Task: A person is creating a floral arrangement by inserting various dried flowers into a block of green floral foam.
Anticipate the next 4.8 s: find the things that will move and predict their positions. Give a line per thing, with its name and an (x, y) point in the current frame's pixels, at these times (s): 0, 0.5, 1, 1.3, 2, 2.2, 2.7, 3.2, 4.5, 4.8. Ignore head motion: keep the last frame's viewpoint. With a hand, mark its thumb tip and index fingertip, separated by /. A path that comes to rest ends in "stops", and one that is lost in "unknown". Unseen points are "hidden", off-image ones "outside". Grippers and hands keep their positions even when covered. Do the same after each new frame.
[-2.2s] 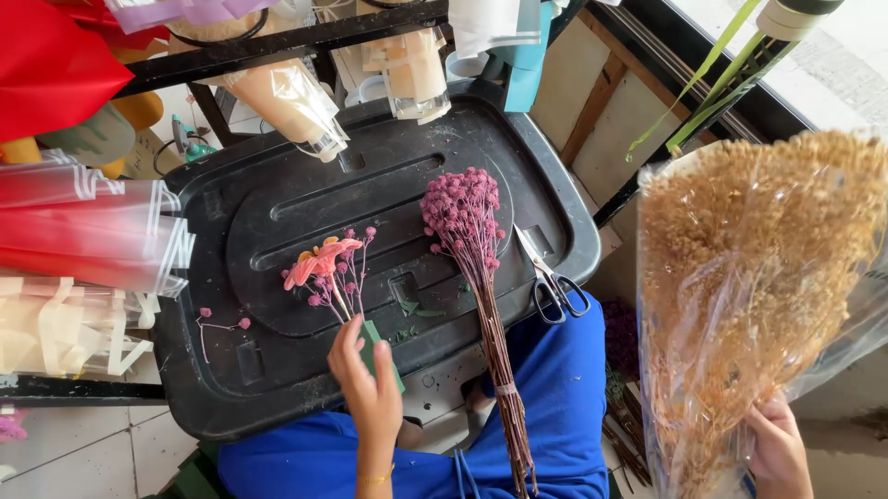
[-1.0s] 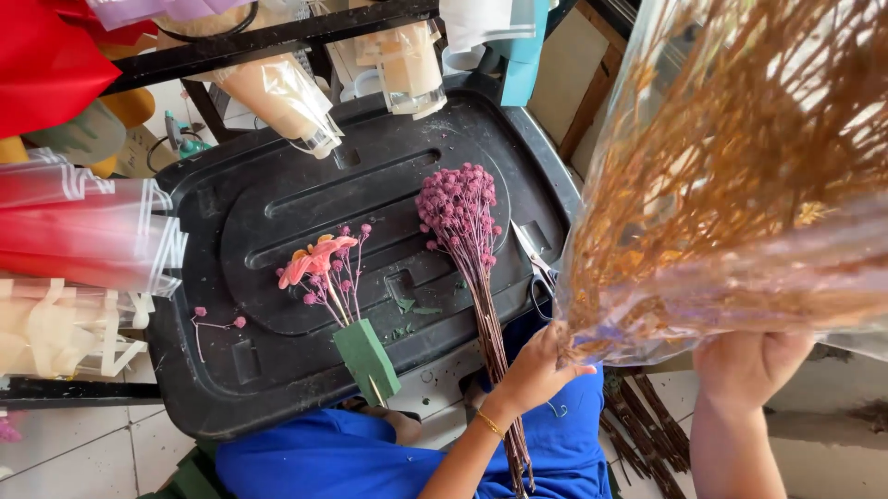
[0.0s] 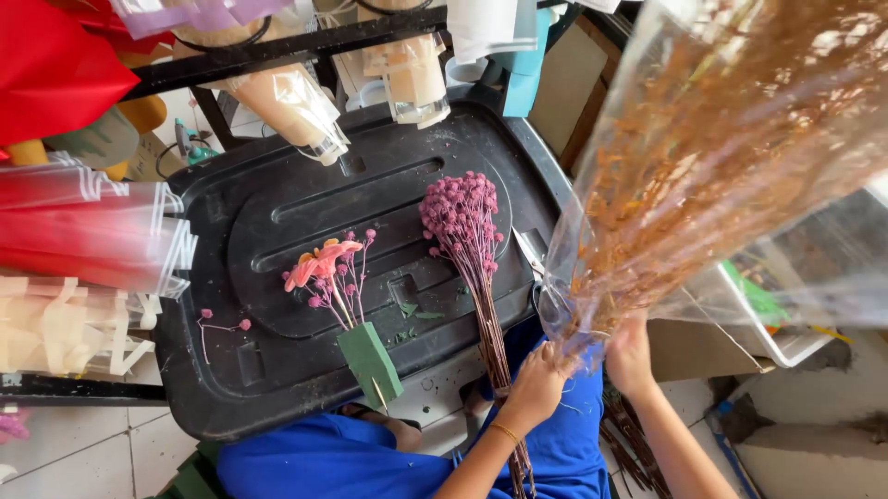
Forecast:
bunch of golden dried flowers in clear plastic sleeve: (701, 173) (711, 191) (644, 182) (616, 177) (561, 212) (542, 245) (543, 231) (586, 217) (566, 227) (554, 227)
small golden dried flower sprig: hidden hidden hidden hidden hidden hidden hidden hidden (431, 146) (410, 148)
left hand: (573, 364)/(575, 345) (541, 321)/(534, 263) (583, 333)/(584, 325) (597, 365)/(610, 372) (600, 370)/(613, 314) (575, 357)/(585, 329) (563, 361)/(569, 355) (522, 223)/(559, 197) (486, 205)/(448, 189) (447, 173)/(438, 150)
right hand: (617, 321)/(620, 287) (611, 359)/(617, 396) (594, 428)/(612, 357) (572, 390)/(593, 343) (579, 405)/(587, 396) (572, 397)/(577, 391) (539, 296)/(587, 243) (580, 315)/(622, 249) (575, 318)/(609, 260) (561, 321)/(594, 260)

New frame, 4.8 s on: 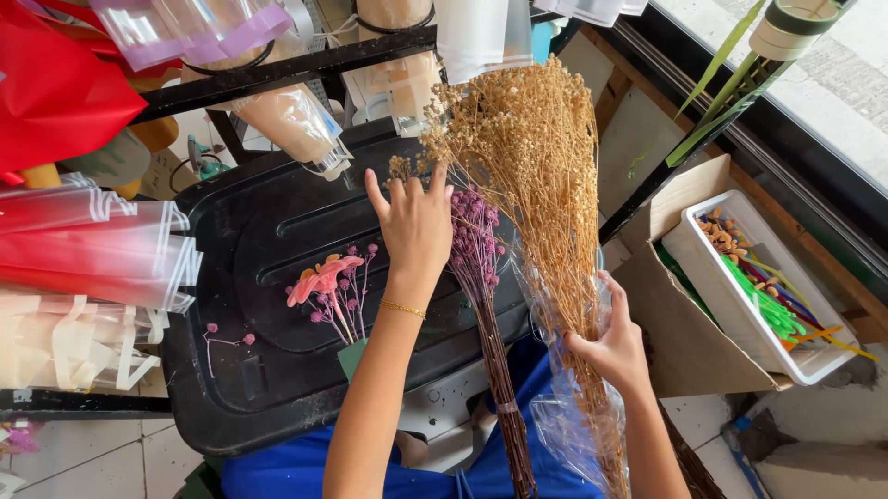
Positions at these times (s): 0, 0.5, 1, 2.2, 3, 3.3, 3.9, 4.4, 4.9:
bunch of golden dried flowers in clear plastic sleeve: (558, 243) (552, 244) (548, 243) (549, 245) (561, 244) (544, 253) (536, 258) stops
green foam block with pink lily and purple sprigs: (351, 356) (351, 356) (351, 356) (351, 356) (351, 356) (351, 356) (351, 356) (351, 356) (372, 372)
small golden dried flower sprig: (411, 166) (408, 146) hidden (400, 232) (393, 259) (461, 206) (447, 254) (494, 267) (450, 270)
left hand: (448, 191)/(440, 168) (438, 185)/(437, 184) (471, 223)/(486, 215) (503, 245)/(500, 251) (496, 281)/(492, 281) (493, 316)/(492, 315) (484, 357)/(491, 352) (410, 390)/(417, 376) (369, 367)/(352, 351)
right hand: (566, 338)/(600, 277) (557, 339)/(595, 276) (555, 336)/(591, 274) (560, 338)/(591, 277) (565, 311)/(602, 262) (538, 281)/(589, 237) (488, 321)/(484, 305) (472, 337)/(461, 337) (447, 344)/(438, 339)

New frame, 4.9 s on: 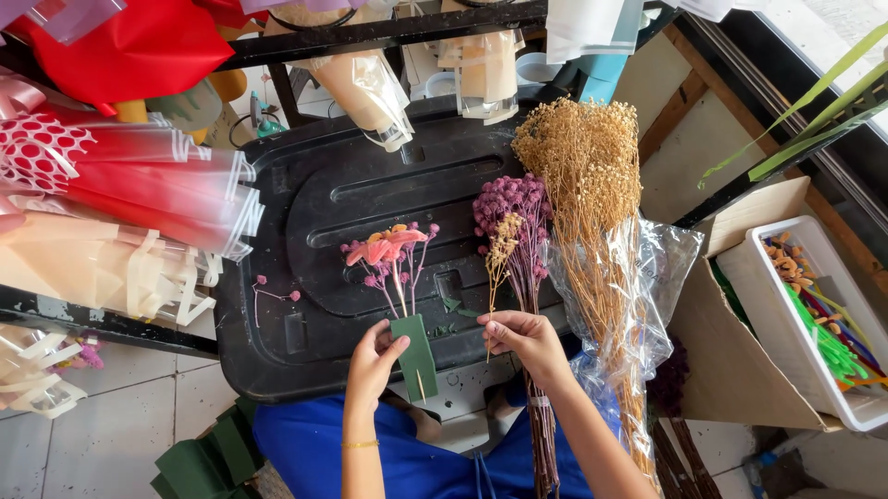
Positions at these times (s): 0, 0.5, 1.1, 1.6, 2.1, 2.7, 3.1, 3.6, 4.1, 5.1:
green foam block with pink lily and purple sprigs: (411, 342) (453, 358) (469, 379) (472, 393) (481, 380) (498, 380) (489, 373) (488, 371) (489, 374) (497, 388)
small golden dried flower sprig: (501, 254) (523, 232) (496, 222) (535, 223) (595, 244) (585, 225) (532, 240) (529, 241) (534, 244) (554, 273)
left hand: (405, 338)/(389, 320) (464, 385)/(441, 344) (480, 402)/(464, 361) (477, 405)/(466, 368) (487, 402)/(465, 354) (490, 404)/(475, 358) (494, 399)/(472, 349) (492, 397)/(470, 348) (491, 398)/(468, 349) (488, 398)/(468, 359)
right hand: (489, 326)/(479, 321) (504, 325)/(498, 313) (493, 316)/(496, 322) (513, 323)/(506, 336) (525, 349)/(523, 327) (522, 345)/(522, 327) (513, 351)/(517, 327) (514, 345)/(515, 323) (514, 345)/(516, 324) (509, 354)/(511, 335)

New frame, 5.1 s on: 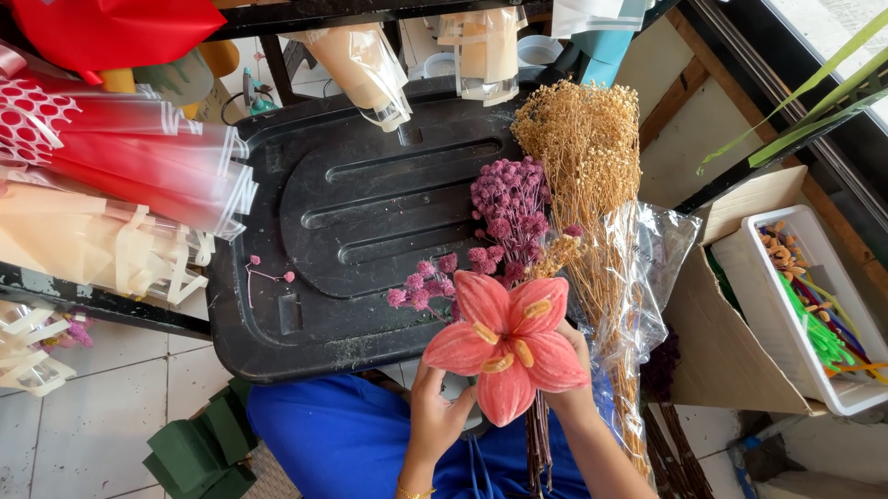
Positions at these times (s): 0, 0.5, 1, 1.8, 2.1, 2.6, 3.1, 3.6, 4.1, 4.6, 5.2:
green foam block with pink lily and purple sprigs: (494, 371) (490, 373) (492, 372) (488, 363) (488, 364) (488, 364) (426, 335) (412, 321) (404, 322) stops
small golden dried flower sprig: (554, 258) (554, 263) (545, 265) (537, 263) (537, 265) (535, 267) (434, 211) (419, 228) (412, 226) stops
left hand: (484, 382)/(464, 343) (487, 381)/(468, 350) (483, 379)/(465, 349) (479, 374)/(463, 340) (479, 375)/(460, 340) (477, 378)/(458, 342) (428, 355)/(407, 321) (411, 313)/(390, 303) (449, 280)/(434, 255) (578, 228)/(576, 219) (566, 191)/(571, 184)
right hand: (506, 338)/(508, 320) (504, 341)/(507, 321) (499, 343)/(503, 324) (495, 338)/(494, 326) (494, 341)/(491, 327) (493, 341)/(490, 325) (552, 301)/(553, 283) (557, 233)/(564, 234) (575, 234)/(573, 224) (569, 245)/(572, 230) (589, 238)/(588, 235)

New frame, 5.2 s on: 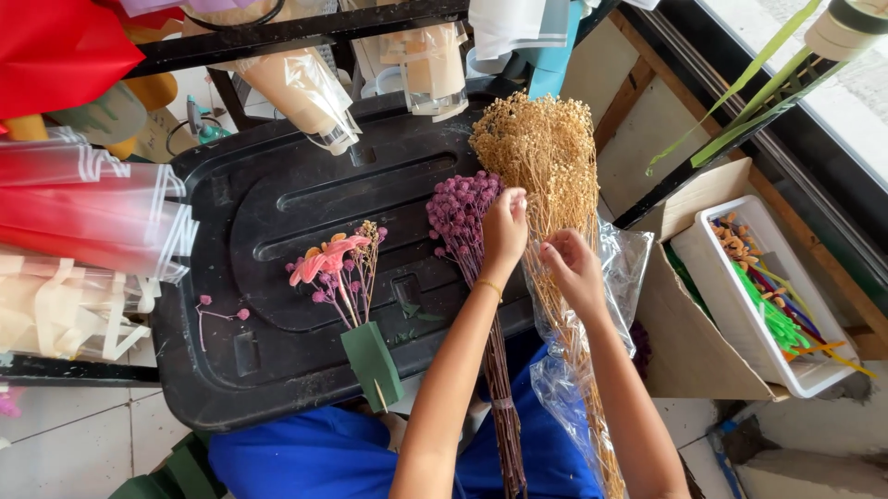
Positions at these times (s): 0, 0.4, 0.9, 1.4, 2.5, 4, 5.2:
small golden dried flower sprig: hidden hidden hidden hidden (490, 170) hidden (459, 228)
left hand: (520, 201)/(524, 194) (532, 186)/(529, 190) (528, 203)/(535, 188) (539, 205)/(526, 199) (515, 193)/(509, 178) (490, 197)/(493, 185) (529, 232)/(525, 236)
right hand: (545, 248)/(544, 245) (528, 264)/(524, 253) (541, 227)/(539, 225) (562, 228)/(551, 229) (566, 226)/(590, 204) (579, 230)/(569, 230) (576, 232)/(570, 230)

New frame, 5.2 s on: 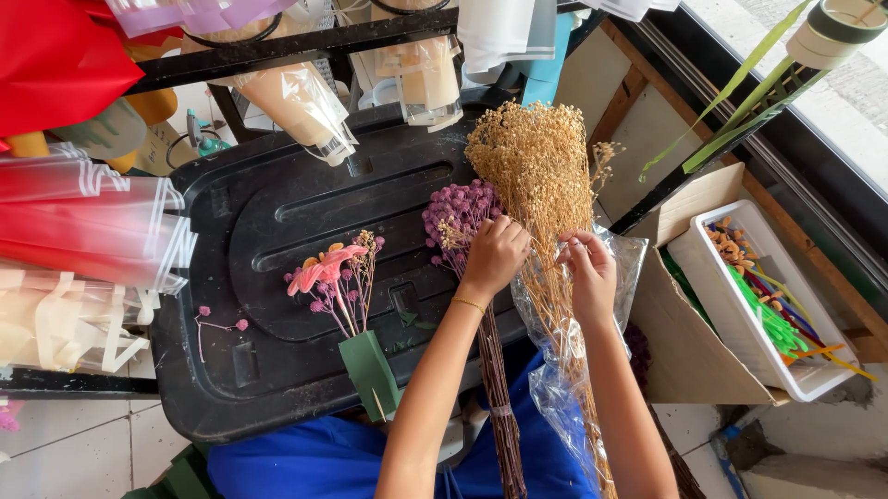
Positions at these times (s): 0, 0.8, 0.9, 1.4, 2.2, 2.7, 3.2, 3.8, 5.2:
green foam block with pink lily and purple sprigs: (366, 359) (366, 359) (366, 359) (366, 359) (366, 359) (366, 359) (366, 359) (366, 359) (399, 358)
small golden dried flower sprig: (364, 256) (364, 256) (364, 256) (364, 256) (364, 256) (364, 256) (364, 256) (364, 256) (387, 225)
small golden dried flower sprig: (455, 237) (444, 255) (444, 255) (445, 259) (417, 285) (384, 337) (357, 381) (324, 395) (436, 303)
left hand: (525, 240)/(521, 244) (525, 237)/(516, 235) (525, 238)/(516, 237) (523, 241)/(518, 242) (484, 251)/(487, 248) (461, 305)/(461, 311) (423, 334)/(415, 327) (401, 357)/(404, 349) (415, 366)/(378, 342)
right hand: (571, 239)/(565, 237) (535, 248)/(535, 244) (536, 248)/(535, 245) (538, 246)/(536, 245) (538, 243)/(559, 211) (483, 283)/(476, 286) (436, 331)/(429, 323) (452, 316)/(468, 323) (435, 348)/(437, 344)

